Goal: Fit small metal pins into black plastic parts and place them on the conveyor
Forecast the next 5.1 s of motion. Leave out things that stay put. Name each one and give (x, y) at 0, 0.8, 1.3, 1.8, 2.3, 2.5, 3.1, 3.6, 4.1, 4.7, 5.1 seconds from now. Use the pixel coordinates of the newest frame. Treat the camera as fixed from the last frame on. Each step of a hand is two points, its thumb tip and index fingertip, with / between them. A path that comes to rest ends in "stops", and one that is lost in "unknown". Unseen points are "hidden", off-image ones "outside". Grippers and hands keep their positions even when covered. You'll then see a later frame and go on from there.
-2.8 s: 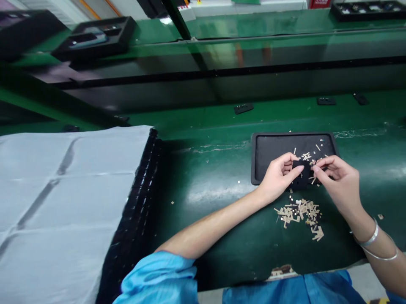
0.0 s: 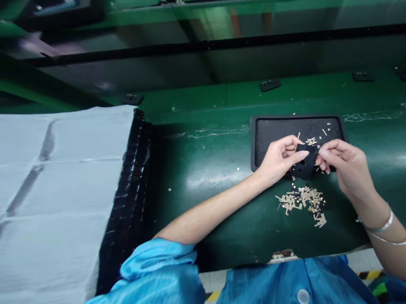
black plastic part: (306, 161) (314, 164) (308, 154) (310, 157) (309, 156) (308, 145) (335, 80) (348, 74) stops
left hand: (317, 153)/(302, 152) (318, 161)/(309, 151) (319, 168)/(315, 142) (314, 164)/(324, 145) (317, 166)/(318, 144) (318, 161)/(319, 137) (291, 126)/(293, 126) (288, 129)/(290, 127) (278, 127)/(281, 127) (278, 127)/(282, 128) (286, 135)/(292, 133)
right hand: (318, 151)/(321, 154) (316, 159)/(321, 160) (316, 161)/(323, 161) (320, 165)/(324, 165) (310, 162)/(315, 162) (316, 152)/(315, 148) (351, 83)/(351, 86) (302, 156)/(304, 160) (320, 165)/(317, 165) (318, 159)/(320, 163) (308, 160)/(307, 165)

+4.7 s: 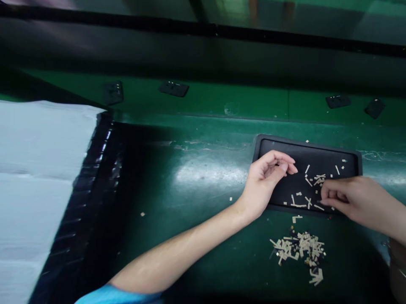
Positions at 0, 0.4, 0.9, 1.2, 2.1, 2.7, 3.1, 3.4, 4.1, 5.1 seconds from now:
black plastic part: (174, 88) (174, 88) (174, 88) (174, 88) (174, 88) (174, 88) (174, 88) (174, 88) (174, 88) (247, 143)
small metal pin: hidden hidden hidden (325, 208) (316, 186) (316, 184) (312, 184) (316, 187) (315, 197) (313, 199)
left hand: (290, 164)/(294, 166) (296, 170)/(305, 171) (303, 169)/(311, 172) (328, 209)/(323, 212) (313, 189)/(316, 193) (314, 183)/(315, 186) (308, 185)/(313, 190) (310, 188)/(309, 195) (318, 191)/(311, 200) (254, 99)/(242, 85)
right hand: (326, 198)/(327, 205) (319, 211)/(315, 212) (310, 218)/(310, 218) (325, 219)/(325, 218) (318, 190)/(317, 193) (325, 191)/(321, 191) (316, 192)/(313, 192) (325, 189)/(320, 190) (320, 200)/(316, 204) (317, 199)/(316, 206)

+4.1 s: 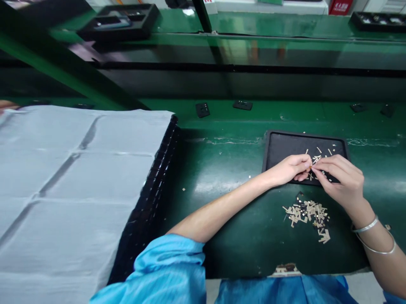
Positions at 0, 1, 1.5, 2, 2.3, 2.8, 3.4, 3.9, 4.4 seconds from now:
black plastic part: (242, 105) (277, 125) (298, 137) (307, 162) (308, 164) stops
left hand: (313, 164)/(309, 171) (260, 109)/(251, 100) (298, 134)/(290, 136) (313, 165)/(300, 157) (310, 168)/(301, 162) (309, 169)/(302, 164) (311, 168)/(303, 163) (315, 169)/(304, 162) (315, 169)/(304, 158)
right hand: (315, 169)/(312, 171) (314, 170)/(313, 173) (310, 171)/(312, 176) (318, 161)/(323, 162) (316, 162)/(320, 163) (315, 163)/(319, 164) (314, 161)/(319, 163) stops

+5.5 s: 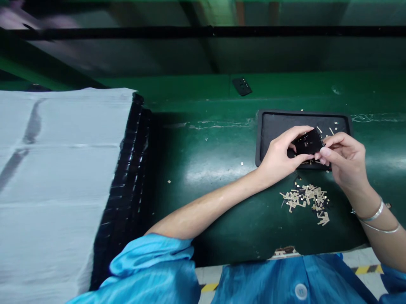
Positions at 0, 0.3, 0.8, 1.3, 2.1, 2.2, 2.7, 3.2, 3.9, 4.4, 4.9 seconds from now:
black plastic part: (308, 144) (305, 146) (303, 142) (300, 138) (304, 68) stops
left hand: (314, 156)/(315, 133) (307, 152)/(316, 134) (314, 154)/(310, 132) (316, 152)/(308, 131) (294, 122)/(294, 115) (295, 122)/(295, 115) (298, 124)/(301, 123) (323, 152)/(314, 158) (316, 153)/(313, 159) (311, 155)/(311, 161) (312, 149)/(309, 154)
right hand: (318, 150)/(324, 150) (318, 151)/(321, 153) (322, 138)/(322, 144) (314, 141)/(315, 141) (334, 88)/(339, 88) (323, 122)/(325, 121) (306, 172)/(308, 179) (314, 153)/(314, 153) (317, 150)/(317, 153) (317, 153)/(315, 156) (326, 146)/(323, 141)

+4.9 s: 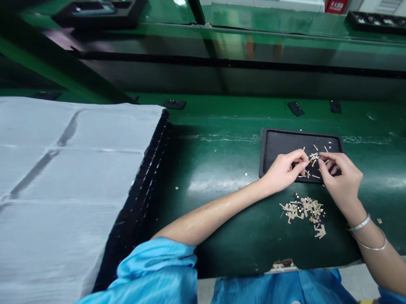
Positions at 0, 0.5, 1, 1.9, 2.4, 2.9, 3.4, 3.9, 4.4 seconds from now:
black plastic part: (174, 104) (174, 104) (174, 104) (174, 104) (174, 104) (241, 124) (302, 142) (315, 164) (315, 164)
small metal pin: (309, 160) (308, 165) (307, 159) (308, 173) (312, 170) (310, 170) (309, 179) (323, 161) (321, 162)
left hand: (309, 164)/(307, 168) (305, 167)/(306, 173) (310, 159)/(303, 161) (312, 170)/(306, 175) (240, 103)/(231, 88) unknown
right hand: (322, 161)/(319, 157) (311, 169)/(308, 168) (323, 160)/(318, 157) (310, 177)/(310, 179) (314, 172)/(315, 174) (313, 171)/(312, 174) (309, 175)/(310, 179) (324, 161)/(326, 164) (322, 163)/(324, 165)

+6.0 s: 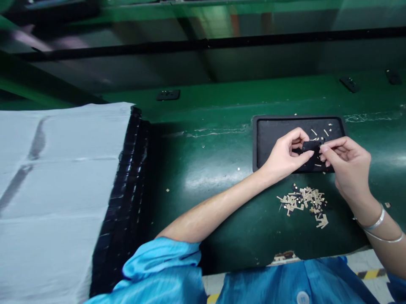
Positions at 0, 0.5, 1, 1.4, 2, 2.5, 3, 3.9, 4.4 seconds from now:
black plastic part: (310, 152) (311, 152) (310, 152) (311, 152) (311, 153) (312, 155) (314, 160) (310, 147) (312, 148)
left hand: (320, 154)/(306, 148) (320, 154)/(306, 148) (323, 151)/(305, 141) (323, 152)/(308, 141) (325, 153)/(309, 143) (325, 157)/(311, 146) (327, 162)/(317, 150) (311, 157)/(322, 137) (321, 160)/(321, 136)
right hand: (319, 147)/(323, 149) (319, 146)/(323, 148) (323, 144)/(323, 142) (320, 147)/(326, 145) (319, 146)/(325, 149) (329, 145)/(328, 146) (325, 155)/(327, 152) (321, 154)/(326, 154) (326, 147)/(329, 149)

